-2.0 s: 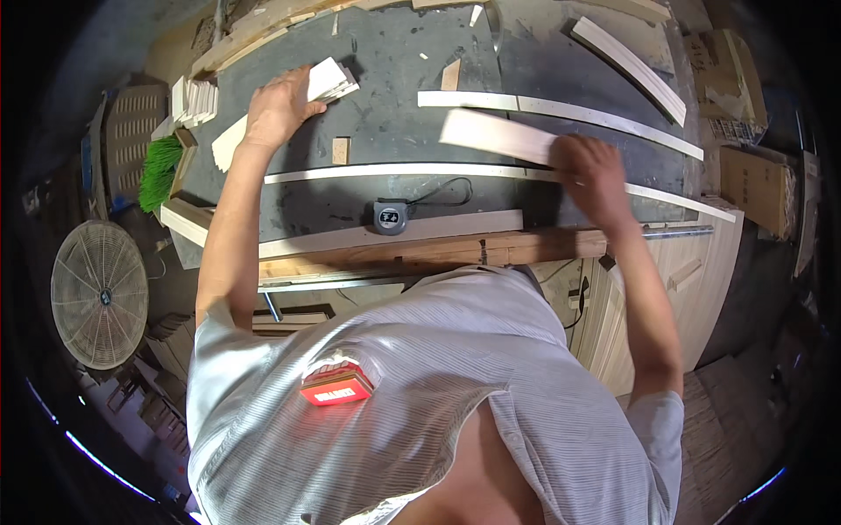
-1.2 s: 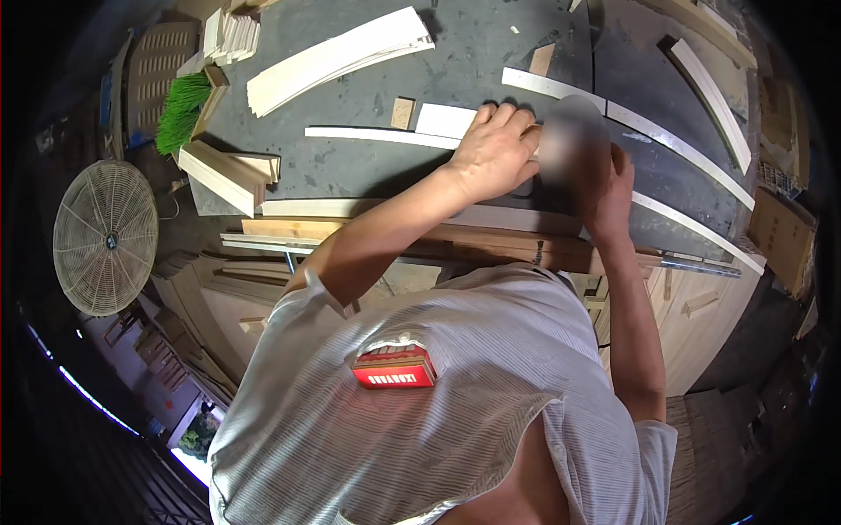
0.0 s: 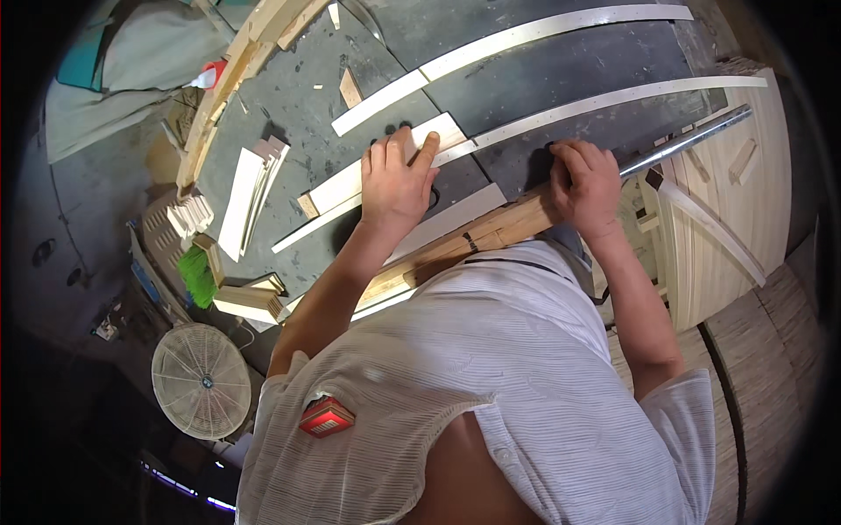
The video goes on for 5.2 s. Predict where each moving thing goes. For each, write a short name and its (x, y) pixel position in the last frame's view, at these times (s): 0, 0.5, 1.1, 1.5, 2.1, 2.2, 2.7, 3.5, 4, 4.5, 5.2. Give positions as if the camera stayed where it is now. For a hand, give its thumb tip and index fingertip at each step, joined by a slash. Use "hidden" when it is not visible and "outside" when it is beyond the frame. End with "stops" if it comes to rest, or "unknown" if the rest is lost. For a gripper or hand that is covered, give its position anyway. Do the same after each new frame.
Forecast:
dark gray sliding saw table: (371, 155) (365, 146) (364, 143) (363, 141) (373, 145) (360, 135) (370, 137) (381, 144) stops
left hand: (432, 170)/(437, 135) (424, 165)/(427, 131) (419, 156)/(421, 125) (416, 152)/(420, 122) (416, 150)/(424, 120) (413, 153)/(418, 121) (424, 155)/(428, 122) (435, 158)/(438, 126) unknown
right hand: (560, 164)/(555, 148) (551, 158)/(550, 146) (551, 153)/(548, 147) (545, 146)/(542, 138) (563, 165)/(561, 154) (605, 158)/(605, 142) (688, 80)/(701, 83) (657, 27)/(672, 28) (655, 26)/(671, 36) (662, 27)/(676, 38) (653, 31)/(668, 40)

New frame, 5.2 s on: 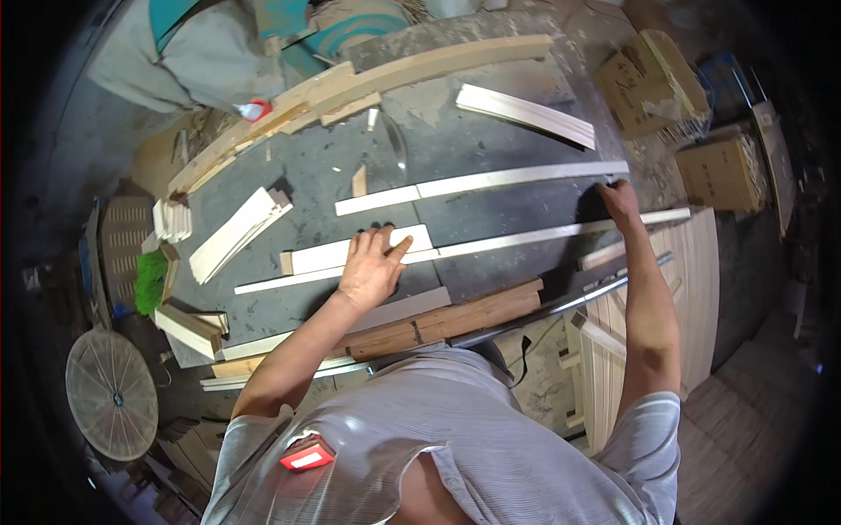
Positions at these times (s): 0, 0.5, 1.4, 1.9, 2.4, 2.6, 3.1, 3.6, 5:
pale wooden slat: (359, 249) (359, 249) (217, 245) (231, 232) stops
pale wooden slat: (528, 112) (528, 112) (535, 109) (430, 232) (395, 232) (380, 247) (347, 257) (352, 254) (360, 249)
left hand: (400, 267)/(409, 238) (412, 243)/(409, 222) (262, 231)/(244, 200) (258, 228)/(247, 192) (416, 253)/(411, 220) (405, 262)/(396, 235) (372, 271)/(362, 237) (401, 267)/(402, 234) (392, 254)/(401, 226)
right hand: (596, 184)/(608, 191) (605, 220)/(609, 208) (579, 128)/(574, 109) (511, 244)/(500, 212) (488, 222)/(491, 207) (471, 234)/(471, 217) (431, 260)/(429, 234) (424, 271)/(428, 239) (484, 277)/(486, 271)

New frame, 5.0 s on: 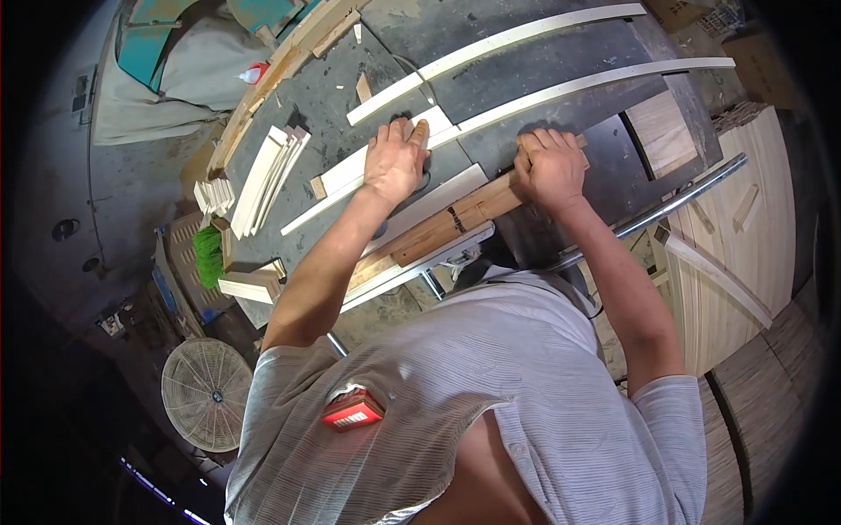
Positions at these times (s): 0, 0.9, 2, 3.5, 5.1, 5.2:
pale wooden slat: (382, 152) (379, 153) (353, 155) (255, 180) stops
pale wooden slat: outside outside outside (424, 137) (383, 151) (385, 150)
left hand: (421, 153)/(422, 123) (406, 156)/(408, 125) (399, 143)/(394, 120) (435, 148)/(422, 123) (421, 160)/(427, 129) (419, 157)/(425, 126)
right hand: (522, 153)/(522, 145) (503, 159)/(507, 157) (538, 30)/outside (487, 109)/(480, 92) (527, 151)/(523, 140) (526, 146)/(523, 140)

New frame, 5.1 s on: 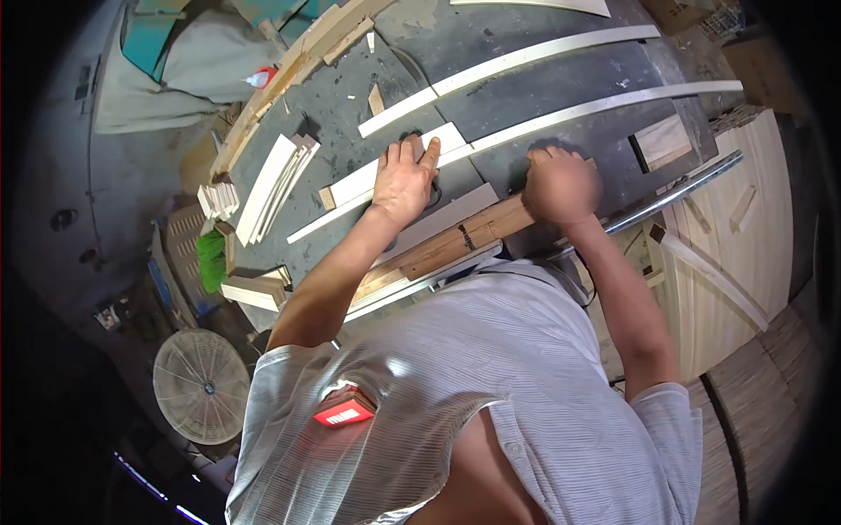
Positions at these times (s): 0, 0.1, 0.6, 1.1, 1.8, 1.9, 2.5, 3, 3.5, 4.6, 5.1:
pale wooden slat: (396, 163) (398, 162) (395, 163) (397, 163) (390, 168) (374, 167) (262, 189) stops
pale wooden slat: (539, 3) (539, 3) (539, 3) (539, 3) (539, 3) (526, 0) (479, 96) (420, 144) (395, 168) (397, 165) (396, 162)
left hand: (432, 171)/(438, 140) (430, 168)/(436, 138) (427, 162)/(432, 133) (430, 164)/(434, 133) (417, 160)/(414, 146) (414, 158)/(405, 129) (288, 184)/(266, 156) (310, 165)/(293, 138) (435, 177)/(417, 144) (437, 171)/(439, 140) (432, 166)/(435, 136)
right hand: (538, 168)/(534, 157) (537, 164)/(534, 157) (535, 160)/(532, 153) (536, 162)/(533, 156) (548, 57)/(544, 33) (556, 26)/outside (553, 103)/(526, 75) (495, 124)/(483, 104) (465, 154)/(456, 126) (547, 171)/(544, 158) (545, 163)/(543, 154)

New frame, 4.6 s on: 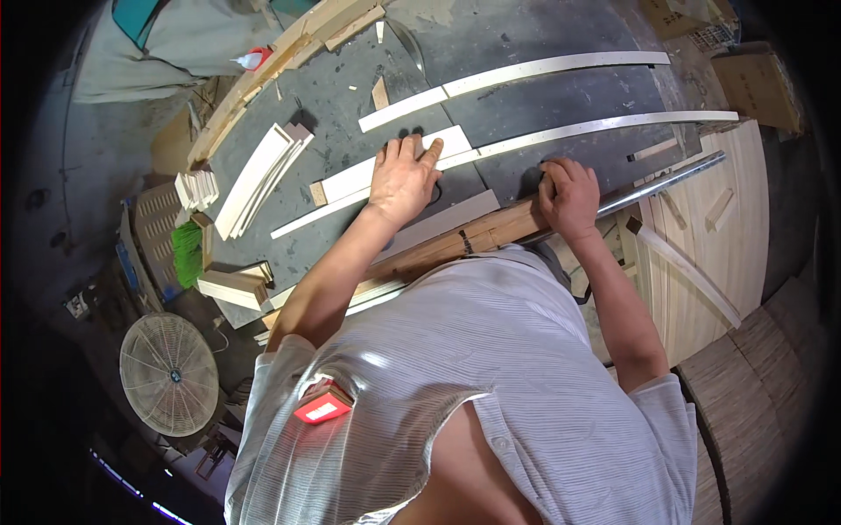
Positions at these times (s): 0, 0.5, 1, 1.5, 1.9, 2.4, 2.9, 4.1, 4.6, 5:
pale wooden slat: (394, 165) (395, 163) (394, 161) (396, 160) (393, 162) (390, 166) (266, 191) hidden hidden hidden
stack of pale wooden slats: (261, 180) (261, 180) (261, 180) (261, 180) (261, 180) (261, 180) (261, 180) (277, 177) (275, 191) (217, 142)
dark gray sliding saw table: (389, 155) (387, 151) (385, 147) (385, 144) (384, 146) (389, 154) (372, 165) stops
left hand: (434, 173)/(438, 142) (429, 168)/(435, 138) (425, 163)/(433, 135) (427, 158)/(431, 129) (430, 162)/(432, 132) (426, 150)/(426, 138) (289, 149)/(287, 136) (268, 166)/(282, 149) (269, 188)/(286, 162) (293, 192)/(279, 186)
right hand: (545, 180)/(544, 168) (544, 173)/(543, 164) (541, 169)/(540, 165) (541, 165)/(540, 159) (543, 170)/(542, 162) (546, 179)/(547, 171) (496, 181)/(485, 160) (281, 172)/(281, 161) (281, 191)/(274, 167) (202, 158)/(213, 131)

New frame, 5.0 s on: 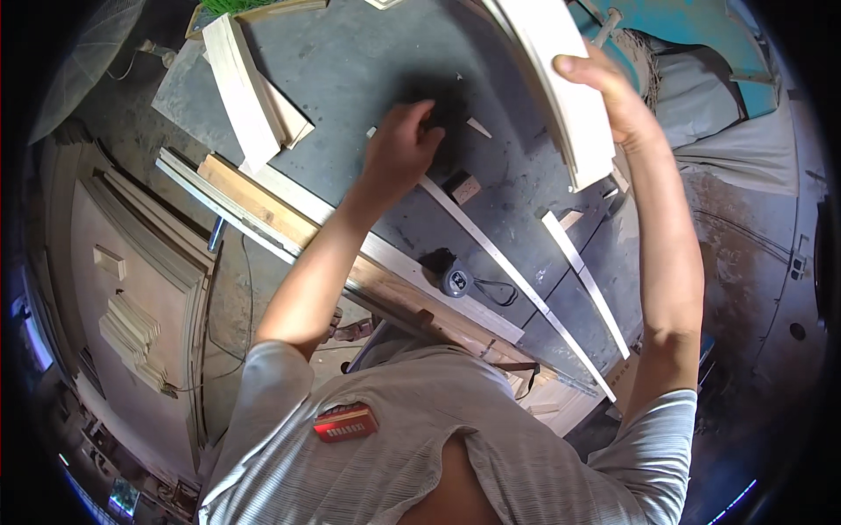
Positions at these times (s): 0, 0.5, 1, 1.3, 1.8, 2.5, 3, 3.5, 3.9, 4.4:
stack of pale wooden slats: (559, 72) (547, 112) (463, 76) (445, 89) (452, 96) (453, 101) (442, 96) (449, 101) (431, 82) (437, 100)
small pointed wood scrap: (478, 127) (468, 116) hidden hidden hidden (550, 95) (550, 95) (550, 95) hidden hidden
left hand: (437, 133)/(433, 105) (452, 116)/(448, 115) outside (381, 31)/(355, 23) (397, 52)/(387, 31) (388, 40)/(384, 23) (400, 54)/(396, 29) (397, 54)/(384, 26) (419, 217)/(408, 178) (411, 299)/(342, 245)
right hand: (556, 63)/(539, 32) (550, 143)/(562, 97) (468, 128)/(488, 50) (462, 134)/(469, 63) (463, 119)/(501, 64) (530, 116)/(538, 103) (466, 117)/(514, 72) (454, 141)/(449, 72) (444, 125)/(441, 58) (450, 120)/(451, 41)

